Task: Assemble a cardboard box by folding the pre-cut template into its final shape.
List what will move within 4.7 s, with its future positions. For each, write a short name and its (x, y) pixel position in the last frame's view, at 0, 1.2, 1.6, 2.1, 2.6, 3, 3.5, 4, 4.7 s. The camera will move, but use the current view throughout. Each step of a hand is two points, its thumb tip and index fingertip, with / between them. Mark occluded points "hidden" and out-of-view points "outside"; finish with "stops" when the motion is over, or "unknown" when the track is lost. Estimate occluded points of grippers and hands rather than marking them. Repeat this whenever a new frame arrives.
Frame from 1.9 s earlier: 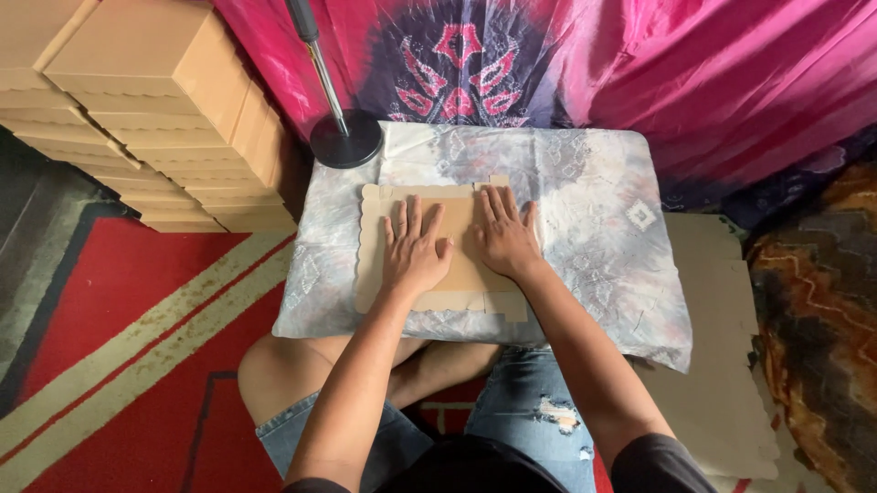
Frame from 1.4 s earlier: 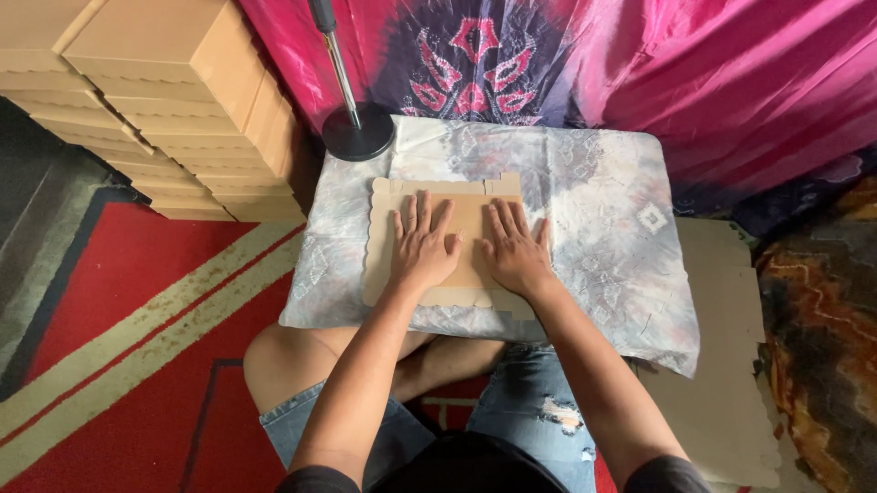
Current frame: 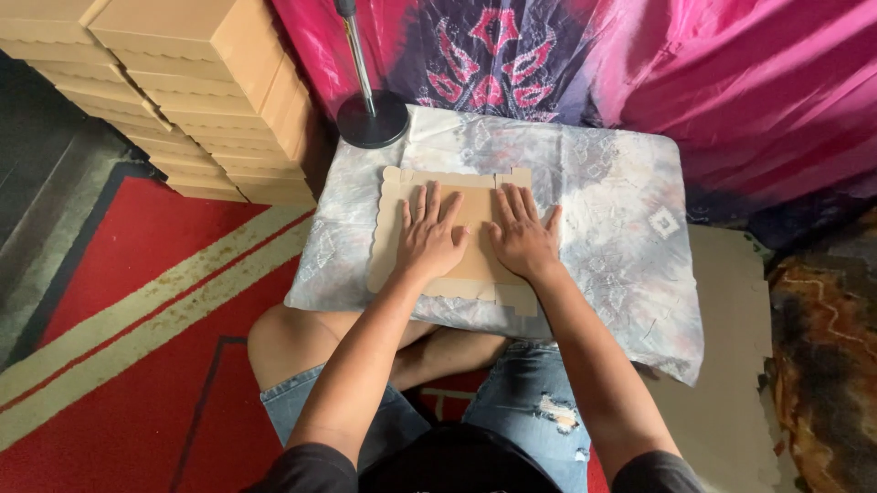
left hand: (467, 231)/(460, 195) (467, 232)/(459, 197) (468, 233)/(460, 198) (472, 261)/(472, 223) (469, 219)/(467, 186) (465, 248)/(471, 218) (465, 263)/(467, 228) (473, 270)/(472, 234) (460, 238)/(461, 206)
right hand: (490, 223)/(498, 190) (487, 257)/(498, 222) (488, 218)/(497, 187) (485, 259)/(490, 223) (486, 262)/(490, 223) (485, 263)/(486, 226) stops

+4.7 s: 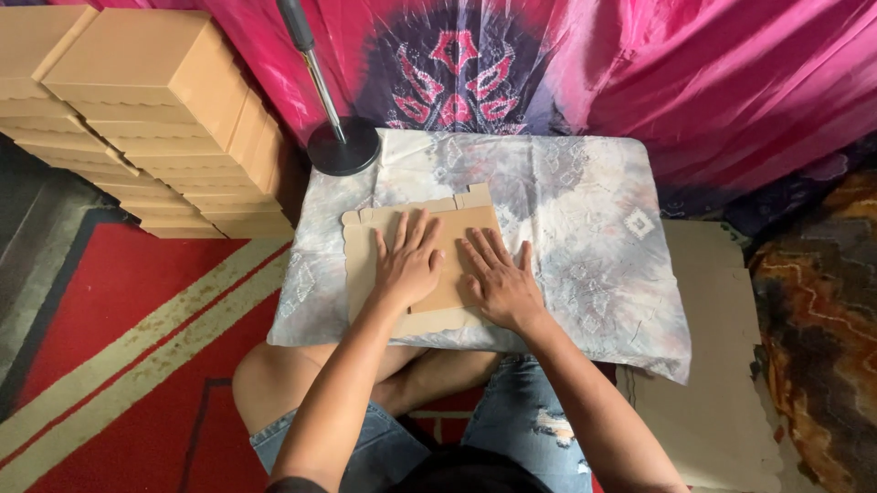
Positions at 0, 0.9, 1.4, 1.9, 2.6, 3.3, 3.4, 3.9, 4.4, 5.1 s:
left hand: (440, 253)/(439, 221) (451, 275)/(444, 238) (449, 266)/(443, 230) (446, 261)/(442, 228) (447, 275)/(448, 241) (433, 244)/(428, 212) (437, 250)/(430, 217) (435, 246)/(429, 214) (439, 243)/(435, 211) (452, 274)/(445, 238)

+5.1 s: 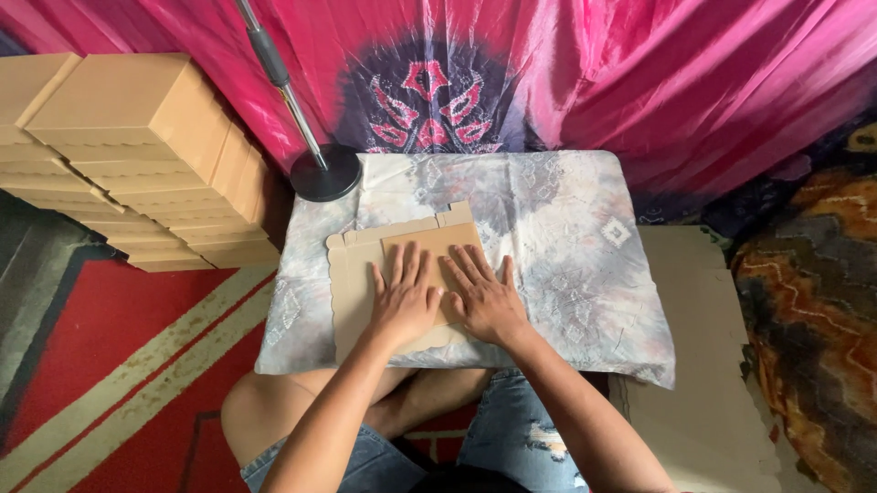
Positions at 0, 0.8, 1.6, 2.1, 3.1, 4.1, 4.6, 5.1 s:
brown cardboard box template: (412, 286) (412, 285) (422, 284) (423, 296) (425, 291) (469, 285) stops
left hand: (439, 288)/(431, 254) (417, 259)/(412, 229) (399, 254)/(392, 225) (392, 333)/(392, 304) (401, 295)/(393, 265) (422, 311)/(426, 289) (426, 322)/(431, 298) (435, 327)/(443, 306)
right hand: (451, 296)/(442, 257) (453, 296)/(442, 257) (503, 287)/(487, 266) (529, 325)/(525, 306) (510, 334)/(506, 301) (540, 291)/(548, 282) (554, 284)/(563, 277) (559, 285)/(559, 286)

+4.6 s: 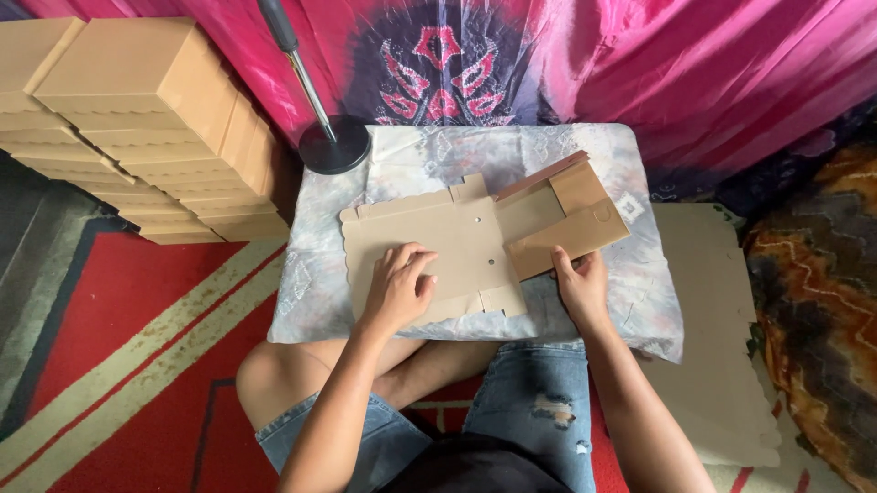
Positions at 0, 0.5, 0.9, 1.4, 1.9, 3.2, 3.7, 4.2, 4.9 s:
left hand: (432, 281)/(437, 258) (441, 286)/(449, 265) (501, 296)/(511, 273) (495, 207)/(491, 201) (481, 179)/(473, 172) (481, 186)/(475, 169) (516, 326)/(522, 276) (520, 324)/(526, 296) (488, 271)/(495, 265)
right hand: (559, 245)/(569, 240) (565, 247)/(565, 249) (564, 245)/(566, 247) (561, 249)/(563, 254) (561, 250)/(562, 252) (562, 251)/(562, 254) (567, 246)/(568, 249) (569, 247)/(570, 248) (534, 263)/(552, 250)

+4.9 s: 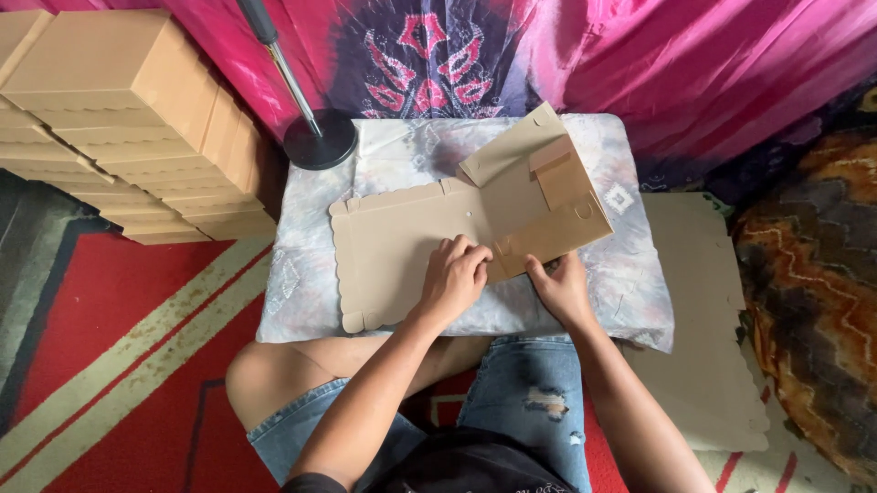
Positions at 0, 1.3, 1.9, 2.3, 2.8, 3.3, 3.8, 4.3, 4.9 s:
brown cardboard box template: (466, 233) (466, 234) (465, 237) (465, 238) (464, 237) (458, 240) (441, 247) (439, 246) (427, 246)
left hand: (480, 267)/(486, 260) (474, 169)/(474, 159) (484, 201)/(482, 183) (467, 221)/(475, 203) (478, 213)/(477, 205) (479, 208)/(480, 199) (479, 208)/(480, 202) (448, 178)/(459, 184) (412, 210)/(405, 187)
right hand: (525, 258)/(543, 244) (503, 271)/(522, 259) (501, 273)/(521, 258) (503, 273)/(522, 258) (504, 274)/(523, 261) (503, 274)/(520, 261) (503, 275)/(512, 251) (499, 286)/(490, 241) (490, 275)/(481, 243)

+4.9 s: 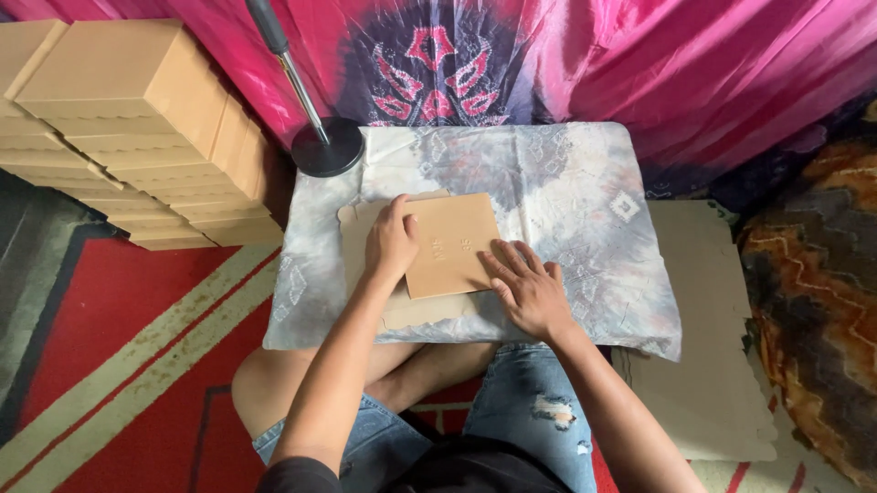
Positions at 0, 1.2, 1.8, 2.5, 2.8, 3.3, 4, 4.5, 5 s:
brown cardboard box template: (428, 256) (420, 265) (434, 229) (428, 220) (427, 219) (427, 219) (424, 200) (416, 161) (407, 233)
left hand: (413, 220)/(406, 197) (414, 275)/(378, 230) (407, 206)/(380, 163) (409, 263)/(376, 225) (413, 268)/(404, 236) (428, 264)/(413, 229) (426, 254)/(422, 235) (342, 184)/(340, 148) (446, 252)/(438, 219)
right hand: (491, 286)/(482, 254) (489, 234)/(486, 209) (478, 278)/(496, 262) (476, 264)/(493, 261) (484, 265)/(489, 212) (450, 276)/(455, 230) (464, 241)/(449, 221) (499, 209)/(493, 199) (482, 245)/(489, 217)

